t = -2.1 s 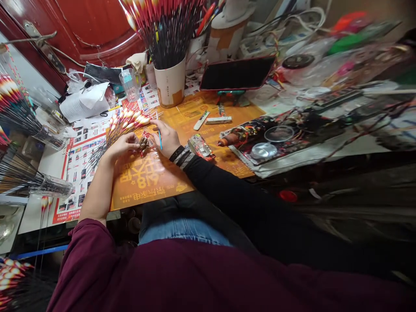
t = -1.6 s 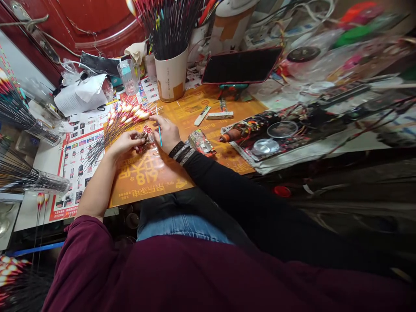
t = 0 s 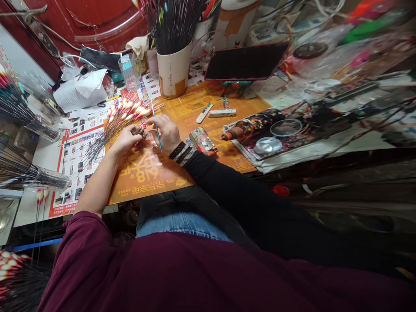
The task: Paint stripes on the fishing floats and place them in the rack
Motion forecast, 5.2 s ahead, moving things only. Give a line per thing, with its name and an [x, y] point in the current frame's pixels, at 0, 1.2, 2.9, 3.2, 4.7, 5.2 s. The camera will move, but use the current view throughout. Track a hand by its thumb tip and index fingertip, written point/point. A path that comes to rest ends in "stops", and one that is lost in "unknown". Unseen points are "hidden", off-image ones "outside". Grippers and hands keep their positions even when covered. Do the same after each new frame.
blue-handled paintbrush: [158, 133] [157, 133] [192, 142] hidden [183, 150] [186, 148]
small paint-stained jar: [141, 132] [139, 134] hidden [85, 122] stops
bunch of red and white fishing floats: [120, 117] [120, 117] [120, 117] [122, 114] [137, 125] [137, 126]
right hand: [153, 129]/[147, 124] [146, 137]/[146, 127] [171, 184]/[154, 152] unknown

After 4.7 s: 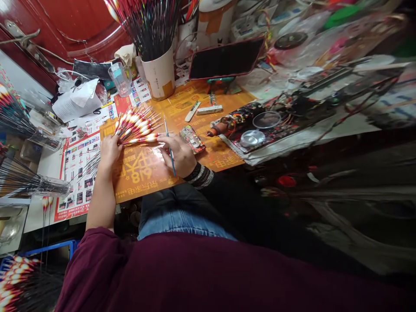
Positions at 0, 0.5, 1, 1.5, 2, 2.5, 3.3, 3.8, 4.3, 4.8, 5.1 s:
blue-handled paintbrush: [170, 151] [173, 148] [173, 148] [173, 148] [174, 148] [174, 148] [208, 175] [357, 196] [379, 183] [375, 133] [329, 127]
bunch of red and white fishing floats: [127, 131] [129, 131] [128, 131] [128, 130] [129, 131] [128, 131] [127, 131] [130, 130] [134, 126] [136, 128] [131, 127]
left hand: [123, 145]/[121, 145] [123, 145]/[122, 147] [125, 145]/[123, 147] [125, 145]/[124, 146] [126, 145]/[125, 146] [126, 144]/[124, 146] [124, 140]/[125, 142] [126, 138]/[126, 143] [128, 135]/[128, 134] [139, 155]/[136, 145] [127, 142]/[125, 140]
right hand: [163, 149]/[155, 140] [165, 147]/[159, 139] [165, 147]/[159, 139] [165, 148]/[159, 139] [165, 147]/[160, 138] [165, 147]/[161, 138] [198, 165]/[189, 150] [335, 176]/[317, 152] [334, 155]/[308, 145] [324, 118]/[288, 130] [290, 118]/[269, 129]

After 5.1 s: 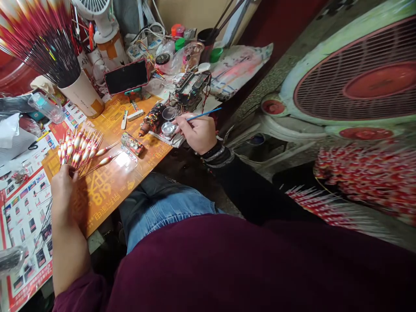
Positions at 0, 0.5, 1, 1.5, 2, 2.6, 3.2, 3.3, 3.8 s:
blue-handled paintbrush: [196, 117] [194, 119] [205, 119] [218, 118] [215, 117] [211, 124] [181, 147] [167, 154] [164, 151]
left hand: [78, 171]/[76, 171] [74, 163]/[75, 162] [90, 168]/[90, 166] [88, 167]/[87, 165] [89, 170]/[85, 164] [103, 180]/[117, 173] [161, 249]/[227, 300] [162, 225]/[206, 264] [154, 193]/[174, 215]
right hand: [177, 117]/[173, 126] [175, 120]/[172, 128] [181, 119]/[178, 126] [189, 120]/[185, 125] [193, 115]/[187, 121] [188, 125]/[184, 125] [163, 146]/[157, 146] [150, 152]/[144, 152] [149, 150]/[142, 149]

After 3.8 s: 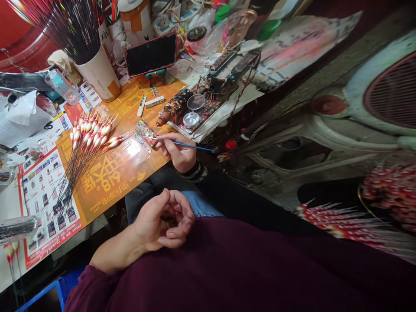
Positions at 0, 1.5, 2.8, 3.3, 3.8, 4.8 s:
blue-handled paintbrush: [182, 144] [182, 146] [169, 152] [180, 155] [180, 151] [180, 160]
left hand: [168, 189]/[187, 215] [154, 237]/[244, 311] unknown
right hand: [166, 140]/[157, 139] [168, 142]/[161, 141] [179, 148]/[163, 156] [166, 149]/[162, 149] [165, 146]/[158, 145] [162, 156]/[154, 154]

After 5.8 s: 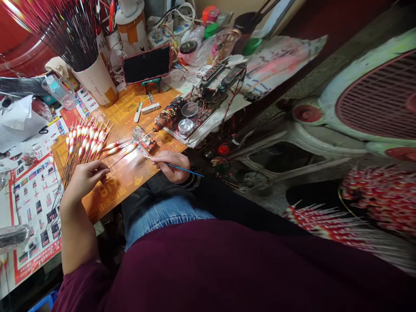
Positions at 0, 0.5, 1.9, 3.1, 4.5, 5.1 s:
blue-handled paintbrush: [174, 166] [172, 165] [166, 168] [166, 169] [149, 189] [149, 189]
red and white fishing float: [129, 149] [132, 149] [133, 152] [134, 151] [137, 153] [137, 153]
left hand: [110, 170]/[108, 174] [115, 171]/[113, 175] [119, 169]/[115, 174] [119, 169]/[116, 175] [122, 171]/[118, 176] [122, 172]/[118, 176]
right hand: [159, 164]/[150, 162] [160, 162]/[153, 158] [157, 164]/[150, 160] [156, 165]/[149, 160] [141, 184]/[131, 181] [141, 183]/[132, 180]

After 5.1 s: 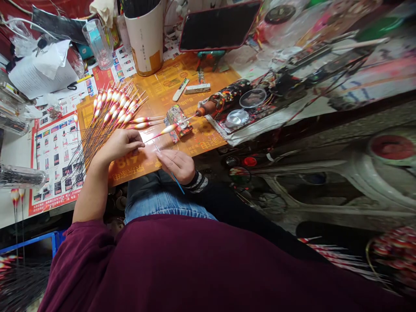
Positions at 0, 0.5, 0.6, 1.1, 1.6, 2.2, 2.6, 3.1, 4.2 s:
blue-handled paintbrush: [170, 170] [170, 170] [170, 170] [171, 171] [173, 174] [175, 170] [182, 168] [197, 154] [193, 155]
left hand: [145, 145]/[140, 149] [145, 145]/[140, 149] [145, 145]/[140, 148] [144, 144]/[139, 147] [115, 130]/[112, 130] [119, 133]/[116, 136] [137, 140]/[133, 142] [142, 140]/[136, 143] [142, 142]/[136, 144]
right hand: [161, 162]/[156, 155] [162, 161]/[157, 154] [162, 162]/[156, 155] [162, 162]/[157, 156] [163, 164]/[157, 159] [163, 162]/[159, 155] [170, 160]/[164, 154] [187, 148]/[182, 139] [184, 148]/[179, 139]

